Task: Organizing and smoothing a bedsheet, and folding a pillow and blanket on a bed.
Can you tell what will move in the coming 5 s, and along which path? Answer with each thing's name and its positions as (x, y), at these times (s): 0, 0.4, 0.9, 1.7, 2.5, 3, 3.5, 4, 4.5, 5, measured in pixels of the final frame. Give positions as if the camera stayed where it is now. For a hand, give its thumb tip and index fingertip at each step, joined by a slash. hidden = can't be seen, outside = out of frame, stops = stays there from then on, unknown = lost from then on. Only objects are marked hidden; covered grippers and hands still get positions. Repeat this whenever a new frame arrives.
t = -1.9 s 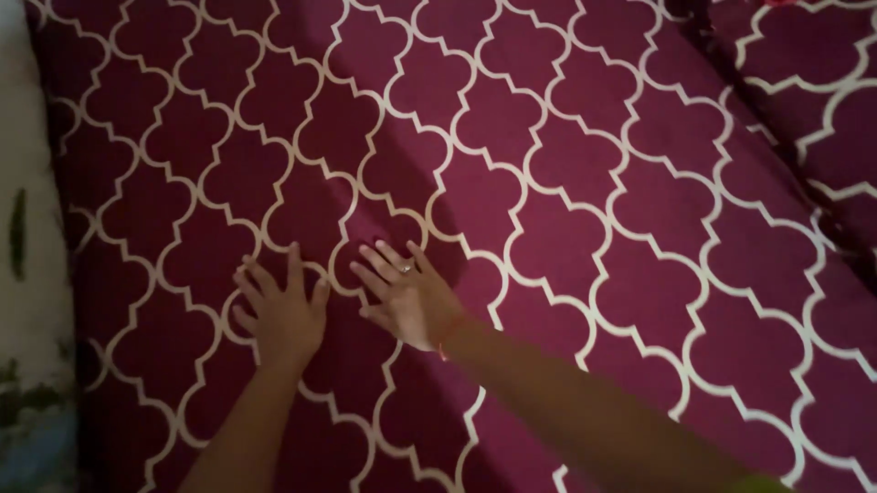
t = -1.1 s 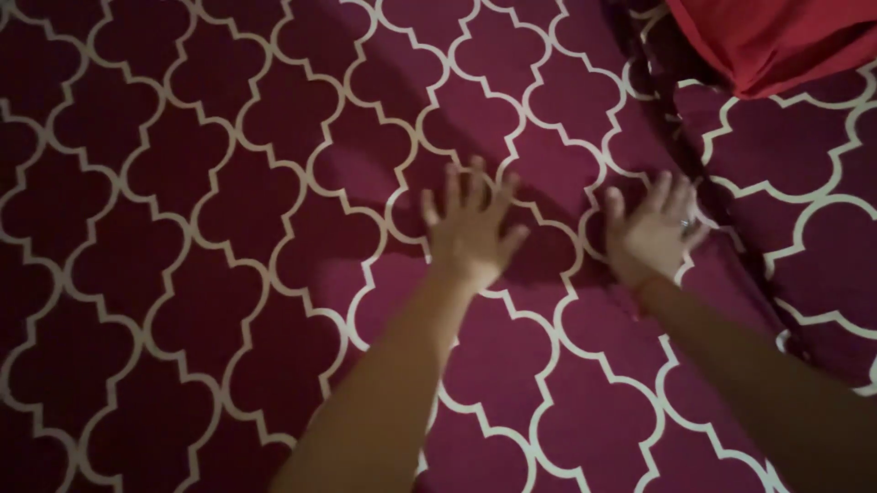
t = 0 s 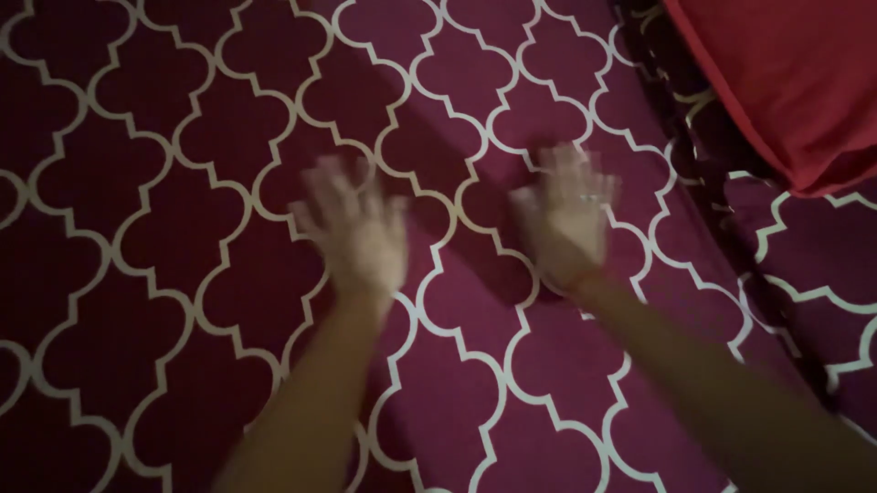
maroon patterned bedsheet: (349, 253) (335, 246) (335, 257) (391, 245) (438, 239) (483, 242) (483, 248) (497, 247) (466, 249) (491, 274)
left hand: (402, 197)/(364, 156) (346, 219)/(293, 173) (395, 239)/(341, 191) (634, 328)/(607, 277) (637, 365)/(614, 302) (568, 356)/(523, 320) (658, 426)/(646, 372) (593, 426)/(578, 373) (580, 419)/(572, 382) (527, 442)/(507, 380)
right hand: (517, 190)/(552, 144) (460, 158)/(470, 120) (625, 206)/(665, 192) (660, 316)/(682, 266) (677, 324)/(695, 285) (576, 422)/(576, 373) (728, 377)/(742, 348) (639, 427)/(646, 382) (702, 350)/(739, 323) (561, 458)/(535, 405)

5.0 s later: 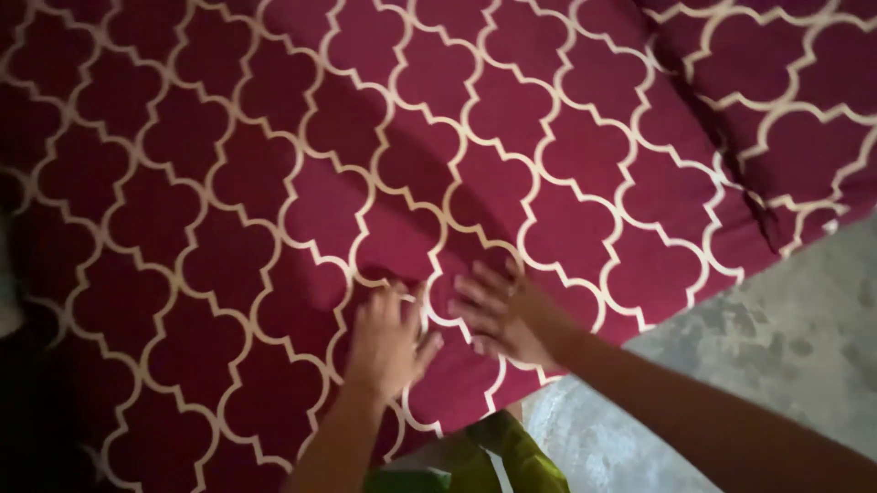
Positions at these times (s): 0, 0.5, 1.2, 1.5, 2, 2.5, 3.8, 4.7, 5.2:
maroon patterned bedsheet: (384, 178) (346, 198) (315, 207) (313, 214) (334, 221) (351, 246) (362, 214) (372, 224) (399, 230)
left hand: (441, 337)/(420, 284) (309, 270)/(273, 246) (273, 324)/(213, 297) (189, 394)/(141, 419) (178, 477)/outside (252, 475)/(262, 471) (436, 353)/(432, 312) (528, 396)/(536, 362) (501, 471)/(477, 390)
right hand: (472, 347)/(445, 302) (433, 225)/(416, 167) (333, 259)/(313, 191) (298, 388)/(263, 340) (294, 372)/(263, 325) (300, 483)/(260, 446) (498, 340)/(508, 273) (613, 373)/(636, 314) (681, 466)/(708, 367)

